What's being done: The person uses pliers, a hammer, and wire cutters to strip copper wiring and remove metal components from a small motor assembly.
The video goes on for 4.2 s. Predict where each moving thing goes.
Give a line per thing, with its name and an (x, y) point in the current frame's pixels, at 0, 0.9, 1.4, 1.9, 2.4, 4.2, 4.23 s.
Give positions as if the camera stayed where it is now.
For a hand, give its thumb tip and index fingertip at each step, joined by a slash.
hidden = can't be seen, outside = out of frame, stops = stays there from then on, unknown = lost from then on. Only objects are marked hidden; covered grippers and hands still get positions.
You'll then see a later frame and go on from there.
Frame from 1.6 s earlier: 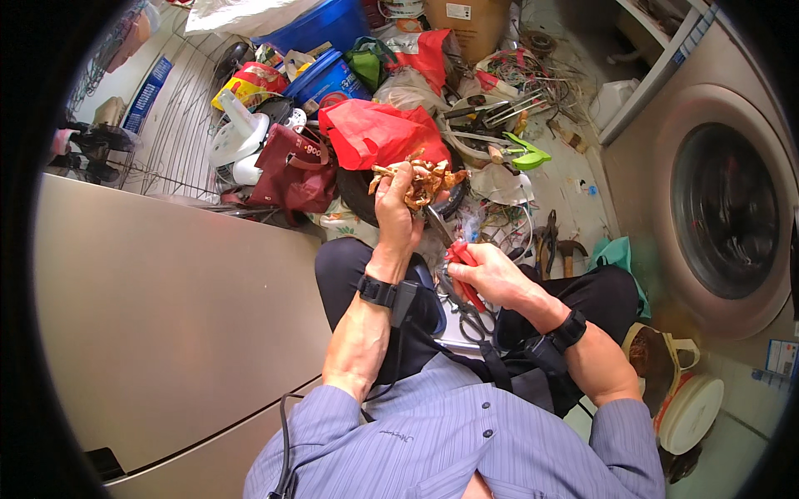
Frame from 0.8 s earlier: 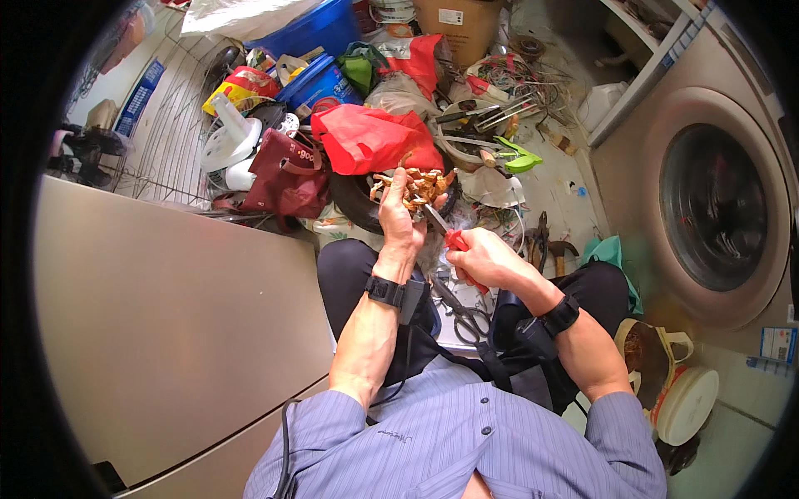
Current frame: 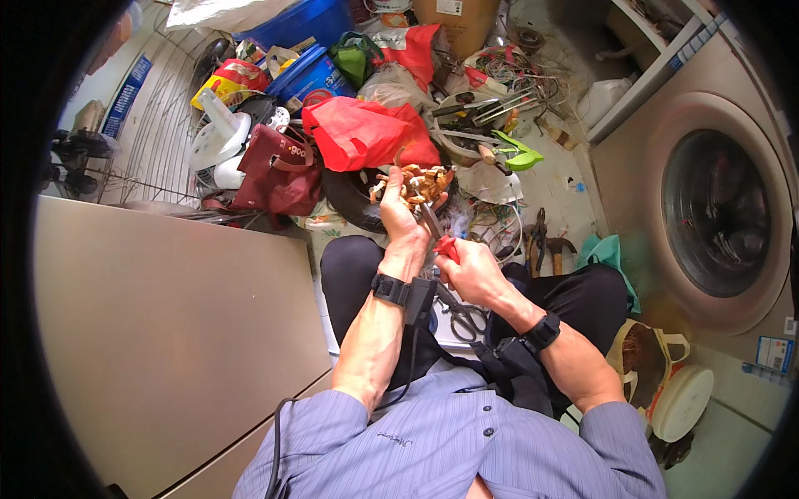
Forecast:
red-handled long-nose pliers: (444, 246) (449, 254) (451, 262) (448, 260) (459, 215) (445, 262) (445, 262)
left hand: (390, 166)/(411, 166) (388, 170)/(410, 167) (385, 173)/(411, 168) (410, 171)/(426, 168) (400, 170)/(409, 170) (381, 174)/(398, 166) (382, 173)/(398, 166)
right hand: (439, 258)/(444, 257) (449, 270)/(452, 269) (449, 275)/(442, 283) (440, 272)/(439, 285) (464, 226)/(467, 221) (440, 279)/(447, 291) (440, 280)/(446, 292)

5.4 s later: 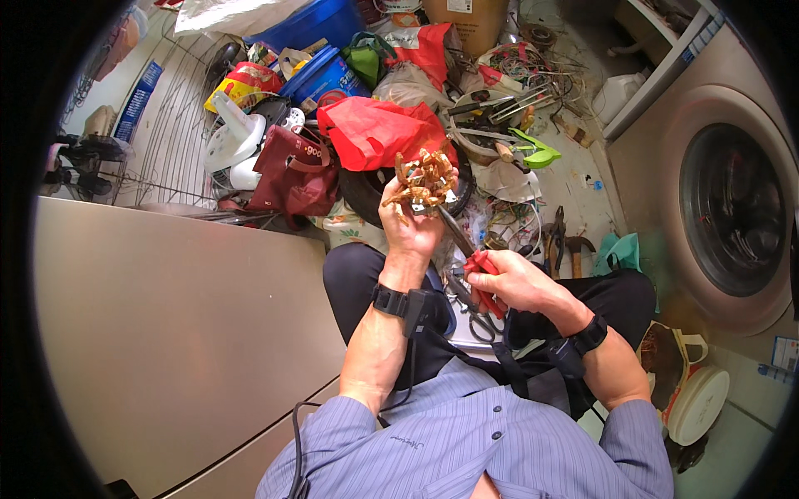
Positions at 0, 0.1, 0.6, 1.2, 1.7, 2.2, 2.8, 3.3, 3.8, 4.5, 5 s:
motor stator with copper windings: (424, 181) (423, 181) (425, 188) (418, 179) (422, 176) (427, 177) (420, 168) (419, 172) (418, 178) (435, 188) (434, 201)
red-handled long-nose pliers: (474, 259) (477, 259) (479, 263) (463, 253) (473, 249) (465, 249) (467, 223) (472, 233) (457, 249) (475, 272) (493, 273)
left hand: (394, 175)/(424, 159) (391, 174)/(424, 160) (388, 172)/(426, 166) (392, 168)/(415, 155) (396, 164)/(422, 152) (401, 169)/(423, 155) (394, 159)/(411, 151) (398, 163)/(415, 151) (392, 169)/(416, 157) (409, 179)/(432, 165) (414, 186)/(436, 175)
right hand: (471, 280)/(474, 289) (474, 277)/(478, 288) (474, 282)/(479, 292) (457, 267)/(464, 265) (466, 270)/(474, 282) (456, 265)/(461, 267) (465, 235)/(466, 230) (463, 251)/(473, 263) (445, 262)/(451, 270) (489, 292)/(470, 269) (488, 299)/(481, 280)

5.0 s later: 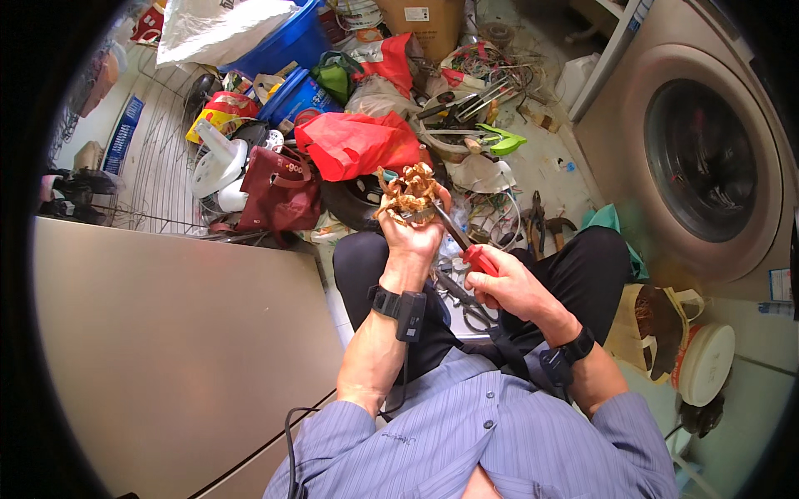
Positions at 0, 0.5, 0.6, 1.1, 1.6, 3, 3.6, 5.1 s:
motor stator with copper windings: (409, 196) (431, 200) (437, 198) (454, 194) (451, 210) (417, 209) (429, 209) (420, 211)
red-handled long-nose pliers: (472, 253) (482, 263) (489, 261) (517, 247) (508, 254) (469, 252) (478, 243) (472, 249)
left hand: (389, 185)/(408, 172) (406, 192)/(428, 177) (412, 187)/(437, 172) (433, 183)/(461, 167) (429, 194)/(451, 186) (395, 202)/(416, 189) (407, 198)/(428, 189) (399, 199)/(420, 187)
right hand: (470, 278)/(462, 262) (480, 282)/(476, 269) (486, 279)/(483, 278) (520, 268)/(516, 249) (526, 273)/(521, 257) (471, 277)/(458, 267) (491, 260)/(485, 251) (474, 267)/(465, 253)

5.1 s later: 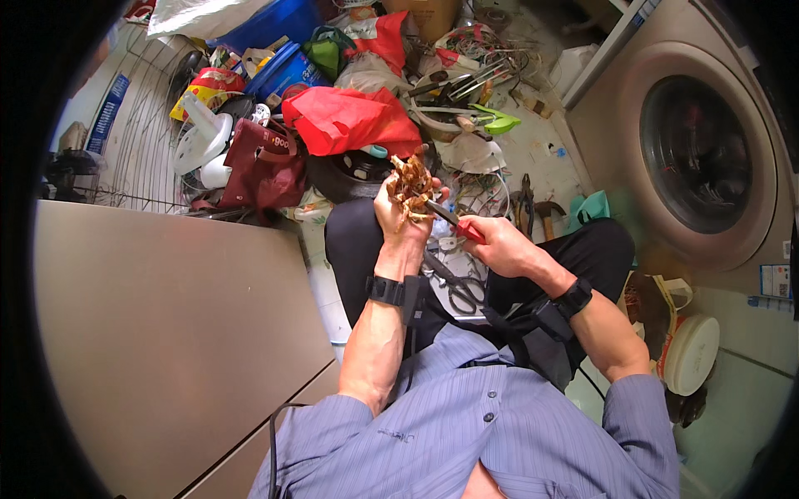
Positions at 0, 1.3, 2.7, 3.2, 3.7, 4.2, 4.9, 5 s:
motor stator with copper windings: (412, 187) (418, 184) (401, 187) (401, 191) (419, 172) (442, 166) (420, 165) (420, 164)
red-handled long-nose pliers: (464, 227) (466, 220) (445, 220) (443, 223) (461, 217) (476, 212) (462, 208) (463, 209)
left hand: (390, 174)/(413, 163) (395, 172)/(416, 162) (379, 173)/(400, 164) (375, 178)/(397, 168) (380, 162)/(409, 149) (418, 151)/(440, 143) (420, 193)/(409, 144) (421, 193)/(409, 145)
right hand: (466, 246)/(457, 231) (468, 245)/(459, 233) (461, 236)/(458, 222) (455, 238)/(456, 226) (462, 237)/(466, 219) (479, 227)/(478, 212) (463, 225)/(460, 211) (464, 227)/(460, 213)

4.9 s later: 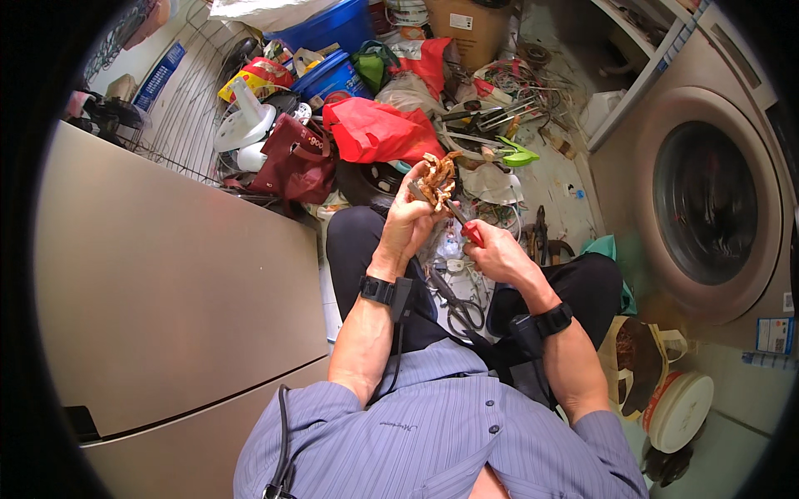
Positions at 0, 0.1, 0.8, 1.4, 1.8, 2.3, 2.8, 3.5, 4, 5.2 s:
motor stator with copper windings: (436, 182) (436, 181) (427, 190) (417, 189) (414, 192) (420, 187) (421, 211) (427, 199) (419, 192) (412, 180)
red-handled long-nose pliers: (469, 230) (470, 231) (458, 237) (454, 232) (449, 239) (452, 235) (453, 250) (455, 243) (448, 236) (442, 230)
left hand: (431, 207)/(429, 162) (432, 207)/(429, 163) (407, 180)/(424, 171) (392, 177)/(415, 170) (389, 170)/(422, 169) (402, 171)/(430, 166) (408, 193)/(430, 186) (409, 187)/(429, 178) (401, 181)/(417, 173) (397, 174)/(408, 161)
right hand: (468, 245)/(467, 232) (468, 247)/(467, 234) (462, 248)/(460, 238) (464, 243)/(465, 232) (456, 249)/(457, 238) (452, 248)/(454, 239) (452, 256)/(455, 249) (451, 257)/(454, 253) (446, 251)/(447, 237) (437, 246)/(435, 241)

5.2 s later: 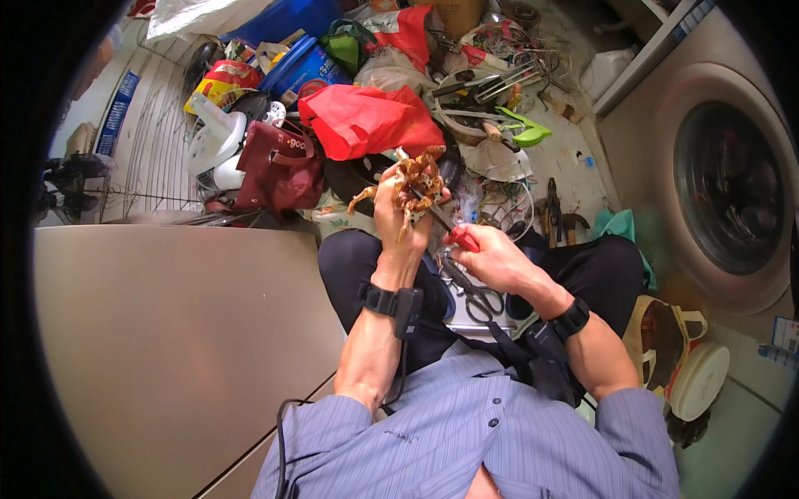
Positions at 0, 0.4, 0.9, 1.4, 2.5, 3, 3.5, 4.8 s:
motor stator with copper windings: (416, 183) (416, 184) (417, 176) (417, 179) (423, 179) (410, 180) (394, 184) (451, 213)
red-handled long-nose pliers: (457, 235) (459, 231) (455, 219) (458, 222) (461, 232) (464, 214) (459, 240) (499, 184)
left hand: (396, 179)/(407, 160) (398, 174)/(412, 161) (392, 165)/(412, 158) (390, 173)/(414, 163) (403, 168)/(426, 155) (393, 170)/(412, 161) (378, 175)/(399, 157) (457, 216)/(454, 190)
right hand: (453, 255)/(449, 247) (458, 251)/(457, 246) (462, 230)/(460, 222) (459, 238)/(463, 229) (460, 257)/(457, 249) (478, 219)/(480, 213) (459, 257)/(466, 245) (482, 198)/(479, 185)

